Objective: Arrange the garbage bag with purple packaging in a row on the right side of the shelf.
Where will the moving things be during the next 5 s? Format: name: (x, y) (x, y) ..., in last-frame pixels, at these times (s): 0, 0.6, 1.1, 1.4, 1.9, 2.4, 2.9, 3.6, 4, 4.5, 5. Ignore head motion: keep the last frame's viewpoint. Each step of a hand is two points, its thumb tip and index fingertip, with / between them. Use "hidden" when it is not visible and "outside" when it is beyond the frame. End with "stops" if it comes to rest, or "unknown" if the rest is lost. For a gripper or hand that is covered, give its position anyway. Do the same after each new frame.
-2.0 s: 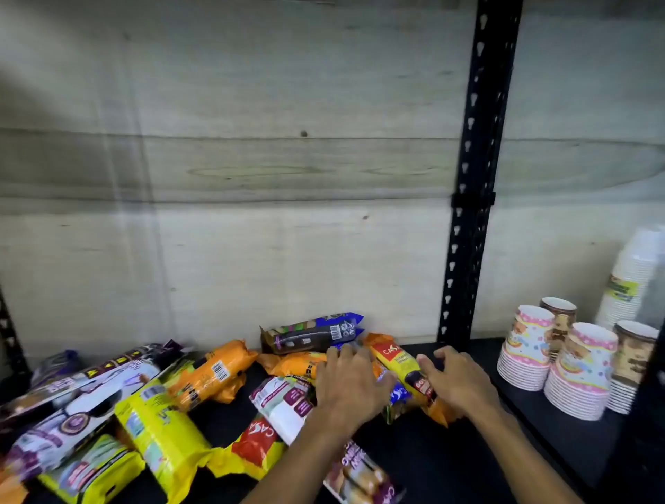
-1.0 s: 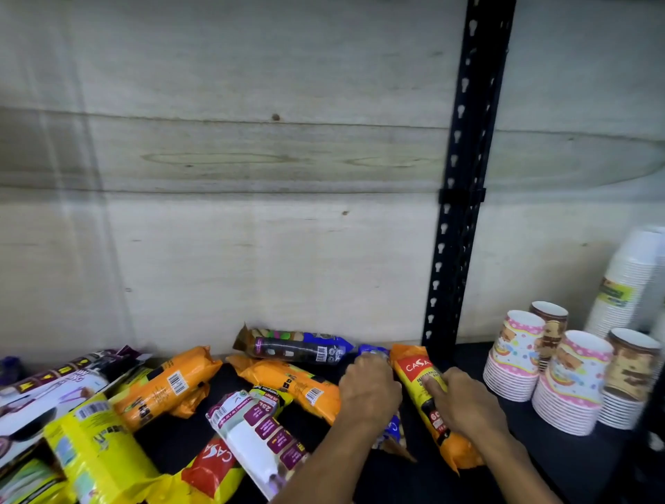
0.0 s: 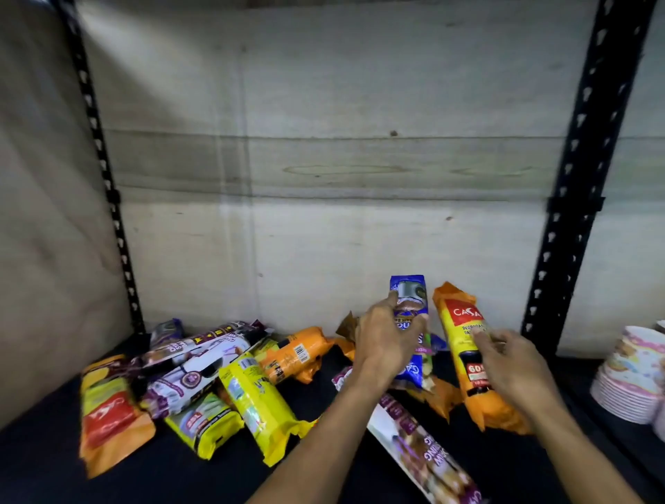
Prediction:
blue singlet-handle garbage bag pack: (412, 330) (177, 453) (212, 493) (217, 482) (221, 470) (204, 463) stops
orange garbage bag pack: (473, 358) (225, 444) (241, 465) (247, 453) (250, 443) (267, 442) stops
purple drawstring garbage bag pack: (407, 442) (407, 442) (407, 442) (407, 442) (407, 442) (407, 442) (375, 408) (431, 428) (506, 413) (605, 400) (575, 428)
purple drawstring garbage bag pack: (197, 372) (197, 372) (197, 372) (197, 372) (197, 372) (197, 372) (227, 341) (236, 332) (348, 375) (471, 435) (514, 462)
left hand: (422, 308)/(395, 288) (191, 418)/(148, 394) (190, 466)/(152, 446) (212, 465)/(166, 446) (204, 434)/(160, 423) (203, 352)/(184, 345) (242, 346)/(220, 339) (261, 314)/(240, 300) (387, 338)/(352, 317) (495, 380)/(445, 369) (529, 411)/(465, 375)
right hand: (473, 327)/(475, 342) (228, 399)/(245, 395) (239, 440)/(254, 425) (246, 433)/(255, 405) (256, 418)/(266, 399) (339, 374)/(367, 351) (344, 385)/(375, 381) (389, 363)/(414, 365) (517, 352)/(540, 354) (635, 368)/(653, 367) (611, 425)/(612, 443)

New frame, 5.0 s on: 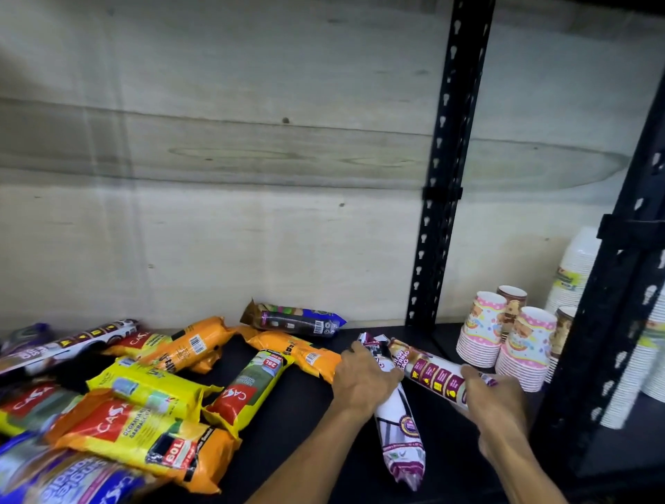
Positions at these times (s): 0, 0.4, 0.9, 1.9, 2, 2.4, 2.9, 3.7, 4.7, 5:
purple drawstring garbage bag pack: (436, 376) (426, 388) (416, 384) (428, 374) (424, 369) (444, 384) (444, 384) (444, 384) (425, 366) (425, 366)
purple drawstring garbage bag pack: (393, 414) (403, 402) (393, 397) (409, 391) (409, 391) (390, 366) (374, 380) (381, 379) (407, 390) (400, 387)
left hand: (403, 368)/(357, 346) (410, 363)/(368, 334) (382, 354)/(363, 336) (400, 351)/(374, 340) (385, 339)/(364, 337) (353, 365)/(346, 347) (342, 372)/(342, 349) (339, 374)/(340, 349) (413, 394)/(397, 362) (370, 370)/(360, 355)
right hand: (461, 369)/(461, 383) (453, 387)/(454, 391) (419, 378)/(425, 374) (434, 370)/(444, 366) (429, 364)/(440, 360) (378, 382)/(404, 355) (368, 361)/(384, 365) (374, 374)/(396, 349) (414, 359)/(426, 353) (389, 351)/(398, 342)

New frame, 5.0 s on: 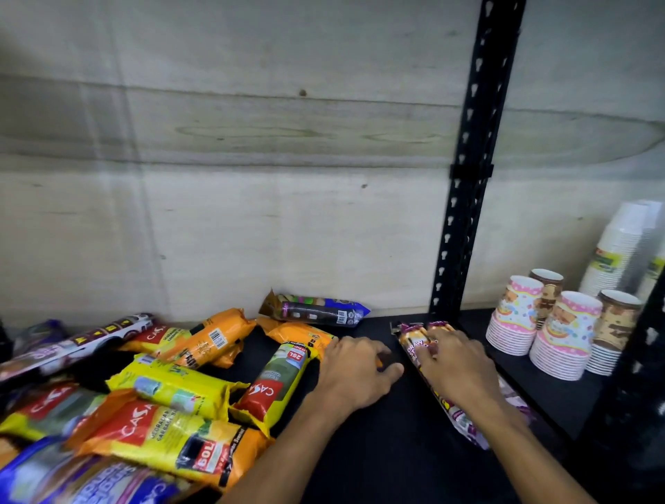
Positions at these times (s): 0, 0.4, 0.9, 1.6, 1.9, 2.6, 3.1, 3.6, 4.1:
purple drawstring garbage bag pack: (78, 346) (78, 346) (99, 344) (107, 334) (186, 321) (253, 331) (367, 324) (403, 367) (410, 392)
left hand: (403, 362)/(389, 346) (246, 343)/(239, 337) (62, 351)/(37, 333) (68, 349)/(47, 332) (125, 342)/(128, 312) (207, 340)/(206, 286) (298, 373)/(288, 341) (292, 380)/(289, 345) (332, 376)/(324, 342)
right hand: (420, 342)/(428, 331) (254, 351)/(267, 332) (174, 387)/(196, 373) (176, 376)/(198, 365) (234, 319)/(249, 308) (241, 322)/(269, 336) (346, 339)/(384, 347) (390, 374)/(433, 362) (411, 350)/(442, 344)

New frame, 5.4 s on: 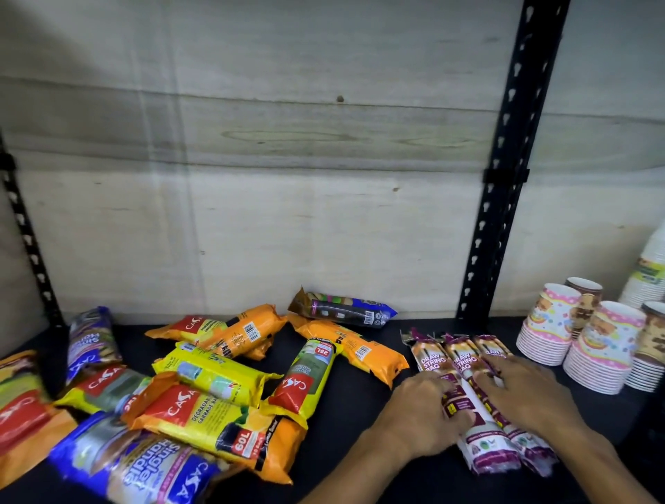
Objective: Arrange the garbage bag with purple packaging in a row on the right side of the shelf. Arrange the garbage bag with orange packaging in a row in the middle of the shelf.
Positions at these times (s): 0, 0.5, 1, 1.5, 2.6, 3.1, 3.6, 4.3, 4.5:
purple drawstring garbage bag pack: (509, 369) (523, 385) stops
purple drawstring garbage bag pack: (490, 400) (474, 371) stops
purple drawstring garbage bag pack: (460, 405) (342, 338) stops
yellow garbage bag pack: (213, 375) (213, 375) (222, 379) (217, 358) (96, 332) (110, 336) (105, 334) stops
yellow garbage bag pack: (303, 379) (303, 379) (279, 375) (286, 364) (145, 326) (148, 344) (158, 344) stops
orange garbage bag pack: (242, 333) (242, 333) (242, 333) (242, 333) (242, 333) (242, 333) (242, 333) (225, 345) (224, 345)
left hand: (473, 411)/(454, 384) (239, 349)/(221, 338) (221, 346)/(183, 361) (228, 332)/(196, 314) (105, 303)/(93, 312) (112, 300)/(88, 306) (66, 315)/(58, 332) (56, 377)/outside (55, 381)/outside
right hand: (475, 370)/(483, 353) (320, 345)/(349, 346) (285, 360)/(330, 346) (291, 348)/(323, 334) (131, 317)/(159, 305) (150, 321)/(163, 325) (163, 322)/(179, 324) (200, 375)/(207, 327) (210, 372)/(204, 326)

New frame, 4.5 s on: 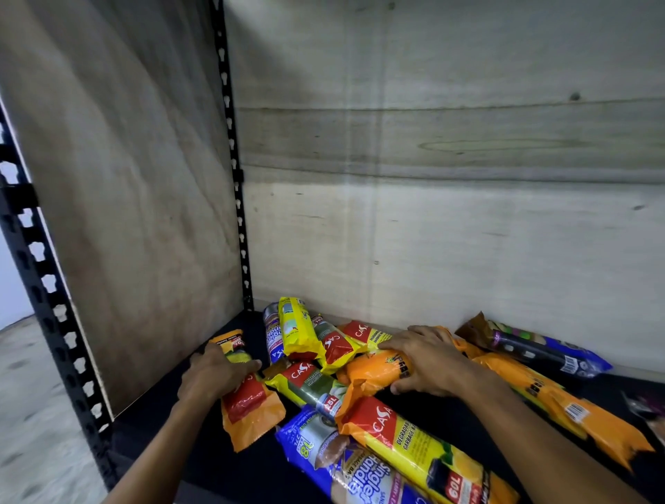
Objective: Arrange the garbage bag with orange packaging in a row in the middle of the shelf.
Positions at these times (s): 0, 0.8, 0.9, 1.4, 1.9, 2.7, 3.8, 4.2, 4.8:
orange garbage bag pack: (244, 390) (240, 360) (267, 352) (510, 432) outside outside (566, 436) (600, 374) (574, 463)
orange garbage bag pack: (400, 362) (440, 366) (463, 365) outside outside outside stops
left hand: (263, 361)/(216, 350) (258, 325)/(226, 314) (283, 314)/(250, 299) (525, 389)/(473, 341) (596, 474)/(526, 407) (472, 422)/(436, 397) (466, 420)/(445, 420) (522, 386)/(499, 385) (512, 368)/(499, 364)
right hand: (388, 387)/(378, 337) (429, 376)/(424, 333) (452, 376)/(448, 333) (651, 392)/(633, 421) (661, 452)/(638, 478) (571, 420)/(585, 400) (528, 351)/(558, 320) (629, 324)/outside (602, 466)/(607, 483)

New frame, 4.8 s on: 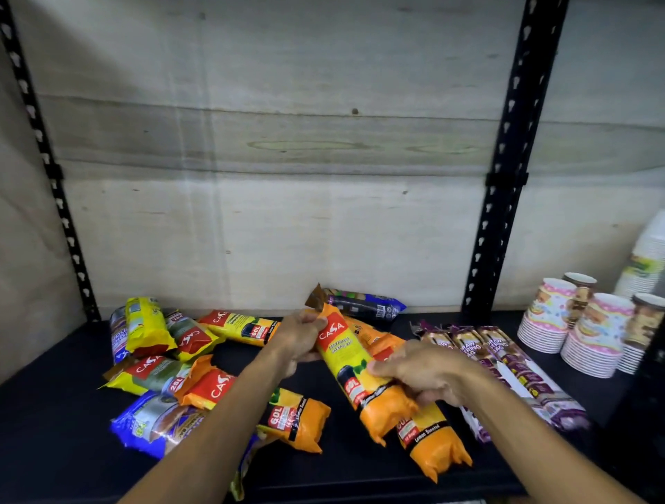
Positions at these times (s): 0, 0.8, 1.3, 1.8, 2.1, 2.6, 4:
orange garbage bag pack: (359, 372) (356, 410) (353, 407) (353, 386) stops
orange garbage bag pack: (424, 428) (411, 411) (399, 404) (393, 392) stops
orange garbage bag pack: (376, 341) (376, 341) (376, 341) (357, 316) (356, 317) (360, 311) (268, 344)
left hand: (326, 318)/(323, 318) (354, 366)/(342, 350) (359, 371)/(347, 343) (396, 404)/(360, 347) (396, 404)/(360, 349) (392, 393)/(359, 347) (252, 313)/(241, 294)
right hand: (366, 366)/(376, 378) (378, 385)/(404, 358) (378, 364)/(400, 374) (363, 329)/(378, 328) (358, 336)/(371, 330) (363, 326)/(373, 303) (289, 354)/(283, 343)

